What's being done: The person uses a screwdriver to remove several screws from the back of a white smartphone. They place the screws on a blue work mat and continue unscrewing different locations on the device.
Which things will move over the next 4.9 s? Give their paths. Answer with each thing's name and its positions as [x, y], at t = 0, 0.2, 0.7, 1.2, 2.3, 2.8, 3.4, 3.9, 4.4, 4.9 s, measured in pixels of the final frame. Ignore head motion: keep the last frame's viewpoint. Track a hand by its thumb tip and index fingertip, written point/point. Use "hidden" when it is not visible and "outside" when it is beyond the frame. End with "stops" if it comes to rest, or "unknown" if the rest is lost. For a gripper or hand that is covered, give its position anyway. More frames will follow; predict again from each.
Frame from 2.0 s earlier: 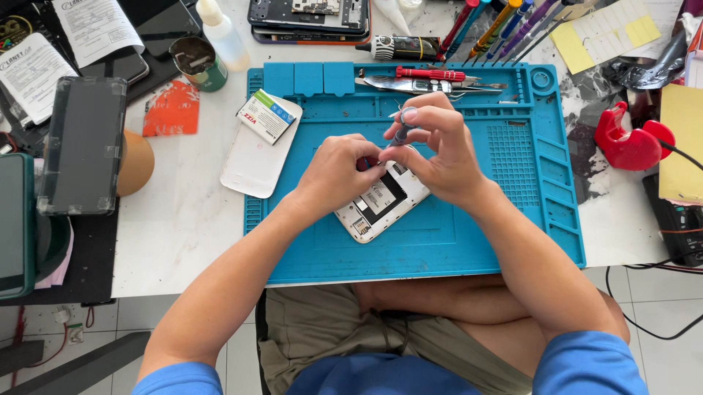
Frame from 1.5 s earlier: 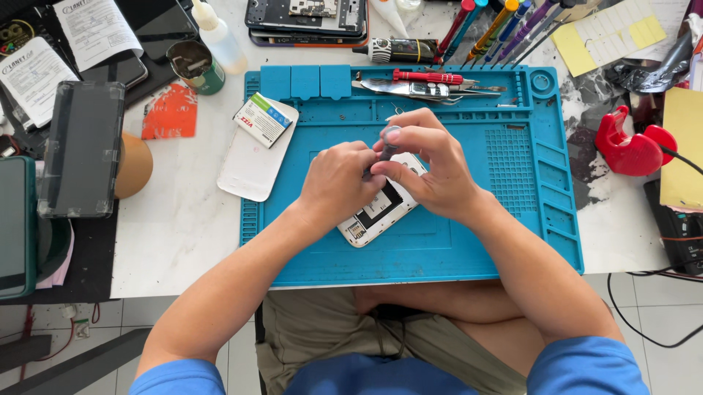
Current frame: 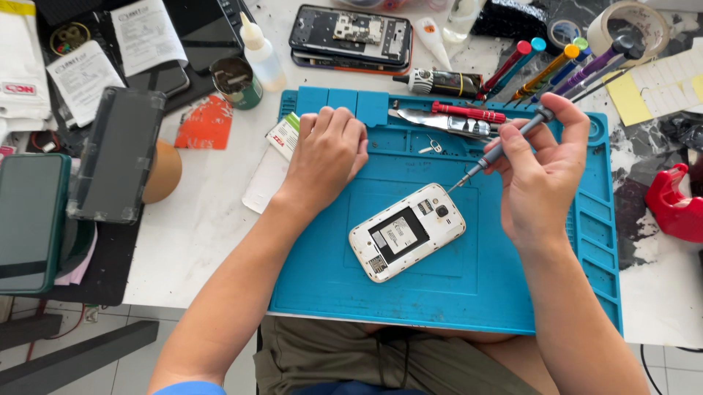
white smartphone with back cover removed: [406, 233] [406, 233] [406, 233] [407, 227] [373, 181] [363, 182] [370, 209] [354, 211] [363, 211] [361, 215]
grey-blue precision screwdriver: [500, 150] [492, 153] [482, 150] [491, 154] [483, 169] [462, 182] [443, 204] [439, 213] [446, 217] [446, 218]
left hand: [362, 139]/[358, 138] [371, 142]/[368, 142] [430, 266]/[386, 204] [416, 234]/[402, 217] [394, 185]/[406, 143] [384, 201]/[394, 146] [363, 214]/[410, 181] [371, 186]/[425, 163] [382, 189]/[387, 181] [380, 191]/[385, 185]
right hand: [507, 126]/[542, 102] [496, 129]/[528, 104] [483, 133]/[513, 101] [493, 140]/[518, 105] [460, 172]/[521, 176] [454, 190]/[454, 168] [442, 201]/[425, 195] [442, 213]/[433, 216] [445, 221]/[441, 222] [436, 220]/[443, 232]

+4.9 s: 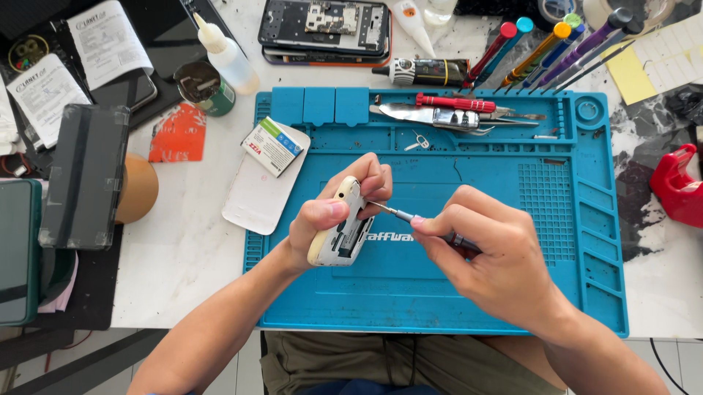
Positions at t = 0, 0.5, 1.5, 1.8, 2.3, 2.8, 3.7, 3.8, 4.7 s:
white smartphone with back cover removed: [342, 224] [340, 241] [402, 216] [404, 243] [350, 206] stops
grey-blue precision screwdriver: [428, 226] [489, 168] [512, 133] [505, 140] [430, 202] [414, 214] [418, 222] [417, 222] [422, 227]
left hand: [349, 208]/[361, 195] [291, 177]/[342, 195] [357, 218]/[416, 160] [353, 198]/[392, 214] [335, 152]/[395, 128] [343, 152]/[398, 132] [340, 160]/[382, 126] [339, 160]/[382, 127] [346, 166]/[381, 126]
right hand: [418, 229]/[426, 242] [474, 183]/[471, 226] [467, 185]/[510, 181] [457, 198]/[502, 187] [437, 208]/[421, 189] [417, 218]/[407, 208] [421, 226]/[417, 222] [420, 229]/[412, 220] [424, 220]/[429, 265]

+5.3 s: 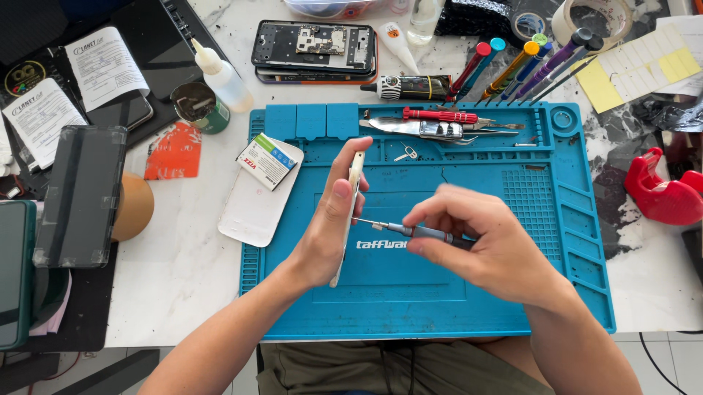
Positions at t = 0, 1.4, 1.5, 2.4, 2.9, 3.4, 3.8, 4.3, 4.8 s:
white smartphone with back cover removed: [348, 218] [347, 220] [347, 220] [349, 220] [352, 222] [350, 219] [339, 209] [391, 251] [386, 251]
grey-blue precision screwdriver: [417, 232] [416, 234] [416, 234] [418, 235] [418, 234] [417, 232] [428, 223] [441, 201] [438, 203]
left hand: [339, 183]/[370, 140] [340, 182]/[370, 138] [339, 180]/[369, 136] [340, 183]/[370, 137] [341, 184]/[371, 137] [346, 186]/[367, 132] [322, 160]/[348, 134] [390, 237]/[397, 193] [385, 195]/[383, 174]
right hand: [408, 244]/[405, 232] [408, 249]/[432, 233] [403, 259]/[399, 222] [421, 221]/[396, 242] [416, 237]/[420, 241] [416, 243]/[401, 221] [438, 223]/[417, 222] [447, 203]/[433, 202] [440, 209]/[430, 207]

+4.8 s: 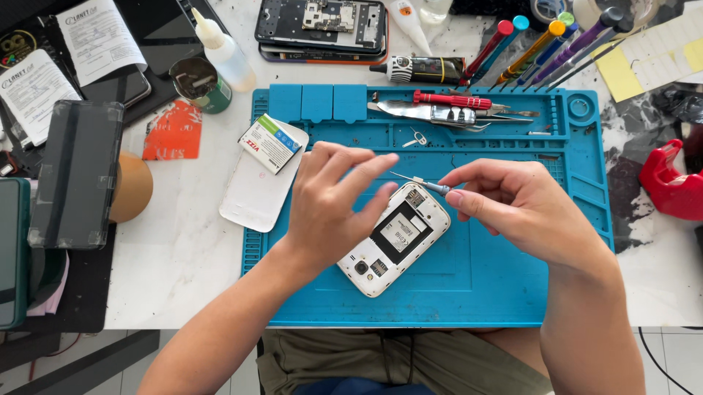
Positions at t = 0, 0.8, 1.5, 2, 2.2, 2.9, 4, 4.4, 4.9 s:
white smartphone with back cover removed: [394, 239] [394, 239] [394, 239] [394, 239] [394, 239] [398, 239] [362, 217] [359, 207] [368, 204]
grey-blue precision screwdriver: [448, 191] [454, 176] [455, 171] [466, 161] [470, 161] [458, 166] [433, 198] [443, 208] [446, 216]
left hand: [394, 181]/[392, 158] [353, 137]/[362, 124] [335, 140]/[346, 114] [339, 158]/[351, 115] [350, 158]/[359, 120] [423, 240]/[397, 199] [370, 231]/[405, 157] [368, 224]/[403, 162] [372, 229]/[407, 176]
right hand: [451, 197]/[439, 194] [455, 182]/[447, 175] [459, 178]/[450, 170] [458, 176]/[447, 171] [459, 175]/[450, 171] [427, 205]/[464, 200] [439, 206]/[433, 193] [459, 205]/[442, 199] [463, 216]/[430, 208]

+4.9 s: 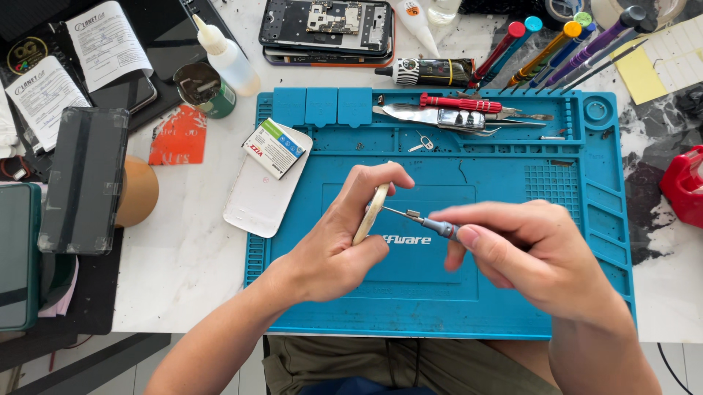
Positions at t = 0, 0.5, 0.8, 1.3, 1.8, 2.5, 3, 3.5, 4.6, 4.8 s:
white smartphone with back cover removed: [368, 219] [377, 221] [373, 220] [379, 222] [381, 221] [371, 246] [367, 255] [375, 254] stops
grey-blue precision screwdriver: [450, 230] [461, 238] [456, 237] [460, 234] [459, 233] [452, 218] [462, 218] stops
left hand: [374, 243]/[409, 189] [377, 255]/[414, 199] [376, 252]/[413, 194] [423, 254]/[416, 192] [397, 249]/[417, 186] [378, 185]/[418, 169] [383, 191]/[428, 169] [387, 192]/[427, 176] [388, 191]/[424, 192] [382, 189]/[423, 191]
right hand: [468, 231]/[434, 221] [444, 257]/[442, 219] [466, 239]/[441, 230] [469, 236]/[451, 232] [449, 252]/[465, 235] [465, 206]/[440, 233] [470, 224]/[451, 188] [455, 234]/[446, 202] [468, 198]/[473, 249] [449, 232]/[454, 218]

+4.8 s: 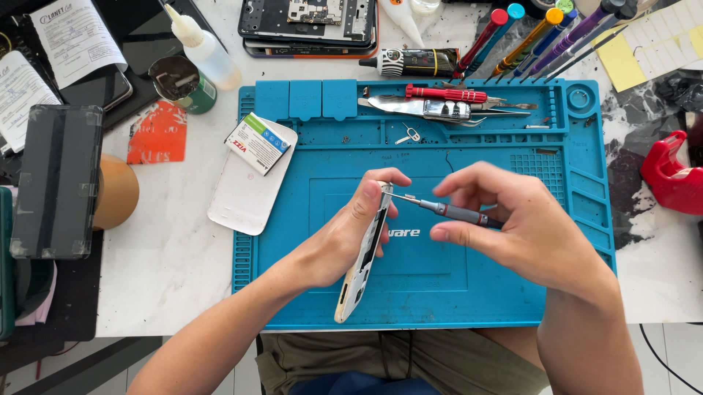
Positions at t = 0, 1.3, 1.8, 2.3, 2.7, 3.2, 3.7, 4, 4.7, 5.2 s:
white smartphone with back cover removed: [365, 251] [368, 231] [389, 233] stops
grey-blue precision screwdriver: [449, 211] [453, 187] [448, 180] [440, 201] [440, 204] [442, 200] [431, 207] [430, 212] [436, 197] [432, 165]
left hand: [370, 183]/[412, 183] [377, 187]/[377, 148] [400, 214]/[384, 160] [391, 196]/[393, 179] [385, 191]/[391, 189] [358, 166]/[374, 161] [343, 142]/[351, 131] [340, 136]/[345, 119] [340, 136]/[345, 119] [415, 234]/[375, 173]
right hand: [439, 224]/[443, 210] [447, 201]/[446, 206] [442, 194]/[438, 199] [433, 207]/[434, 219] [429, 208]/[435, 223] [431, 207]/[434, 219] [424, 214]/[427, 223] [420, 216]/[423, 224] [424, 204]/[426, 208] [413, 191]/[446, 194]

